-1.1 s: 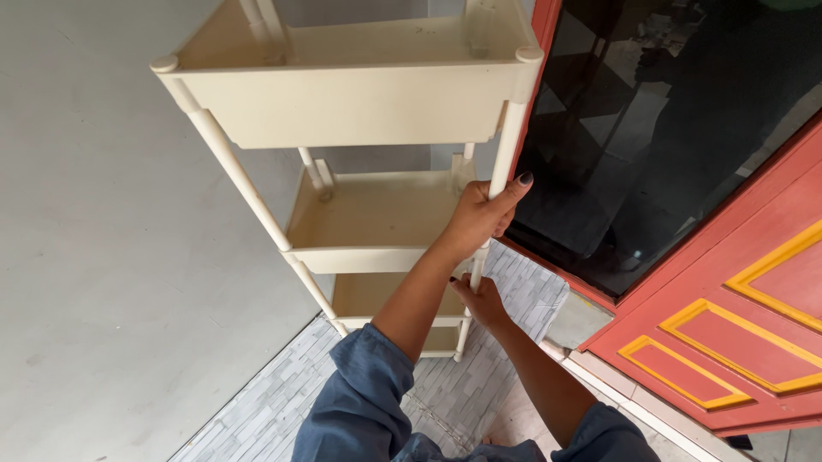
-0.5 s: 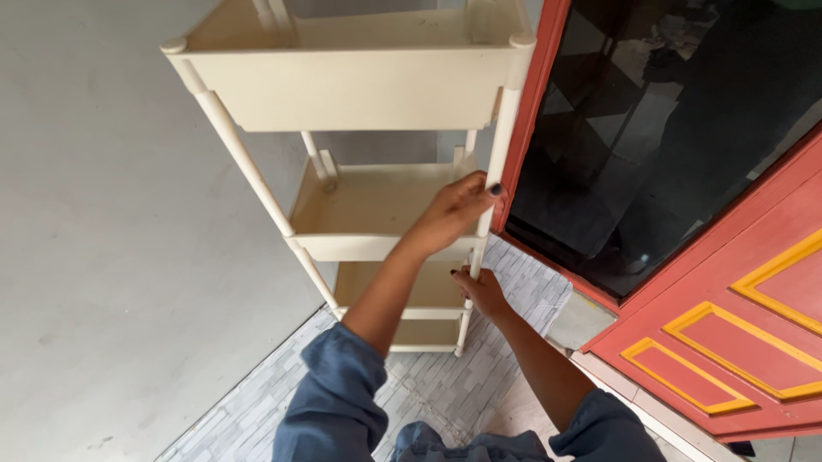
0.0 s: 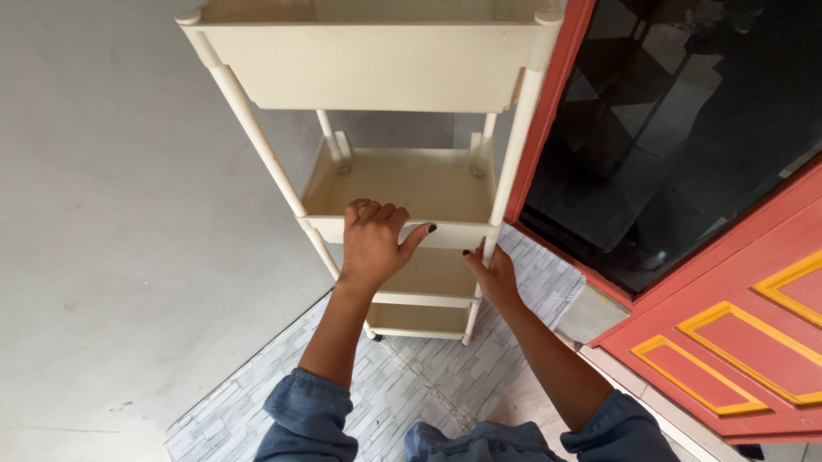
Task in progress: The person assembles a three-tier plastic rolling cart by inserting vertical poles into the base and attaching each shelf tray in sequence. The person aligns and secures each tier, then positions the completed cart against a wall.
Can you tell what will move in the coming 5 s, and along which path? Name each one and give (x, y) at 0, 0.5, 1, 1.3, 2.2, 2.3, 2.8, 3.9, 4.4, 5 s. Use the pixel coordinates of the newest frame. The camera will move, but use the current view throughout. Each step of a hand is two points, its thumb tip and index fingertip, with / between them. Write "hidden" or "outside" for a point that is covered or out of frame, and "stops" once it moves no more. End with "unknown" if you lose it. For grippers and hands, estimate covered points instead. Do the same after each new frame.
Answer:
right hand: (466, 254)/(472, 259) (467, 258)/(471, 266) (520, 216)/(519, 198) (497, 211)/(500, 201) (502, 200)/(498, 183) (490, 184)/(497, 197) (479, 185)/(509, 206) (492, 215)/(492, 193) (465, 268)/(475, 270) (465, 267)/(471, 271)

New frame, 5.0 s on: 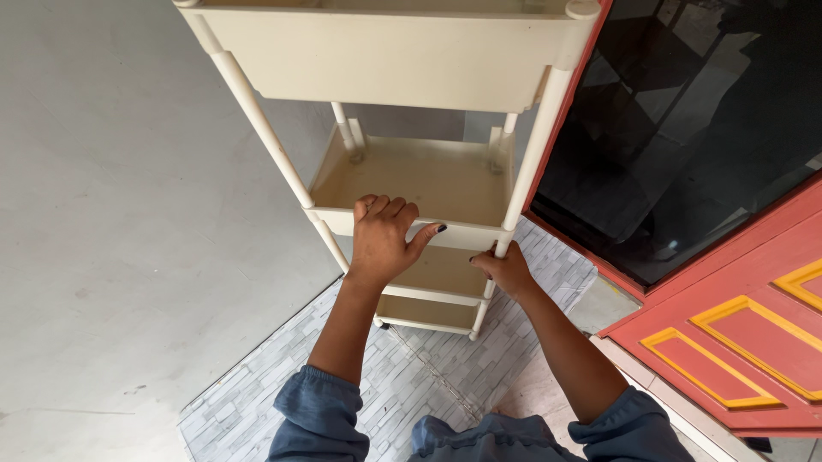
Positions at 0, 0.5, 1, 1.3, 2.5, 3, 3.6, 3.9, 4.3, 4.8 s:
cream plastic tiered rolling cart: (414, 200) (413, 199) (413, 201) (411, 200) (418, 201) (446, 190) (448, 188) (455, 177) (460, 178) (443, 181)
left hand: (439, 226)/(414, 220) (438, 224)/(414, 218) (440, 226)/(416, 219) (438, 224)/(414, 217) (354, 251)/(317, 230) (372, 262)/(363, 238) (380, 268)/(374, 253) (396, 260)/(391, 256) (403, 265)/(394, 259) (351, 198)/(351, 177)
right hand: (474, 259)/(480, 263) (478, 251)/(475, 262) (476, 253)/(480, 269) (475, 256)/(482, 270) (484, 244)/(494, 257) (510, 212)/(510, 219) (524, 206)/(538, 194) (538, 192)/(540, 176) (560, 191)/(579, 159) (455, 201)/(454, 178)

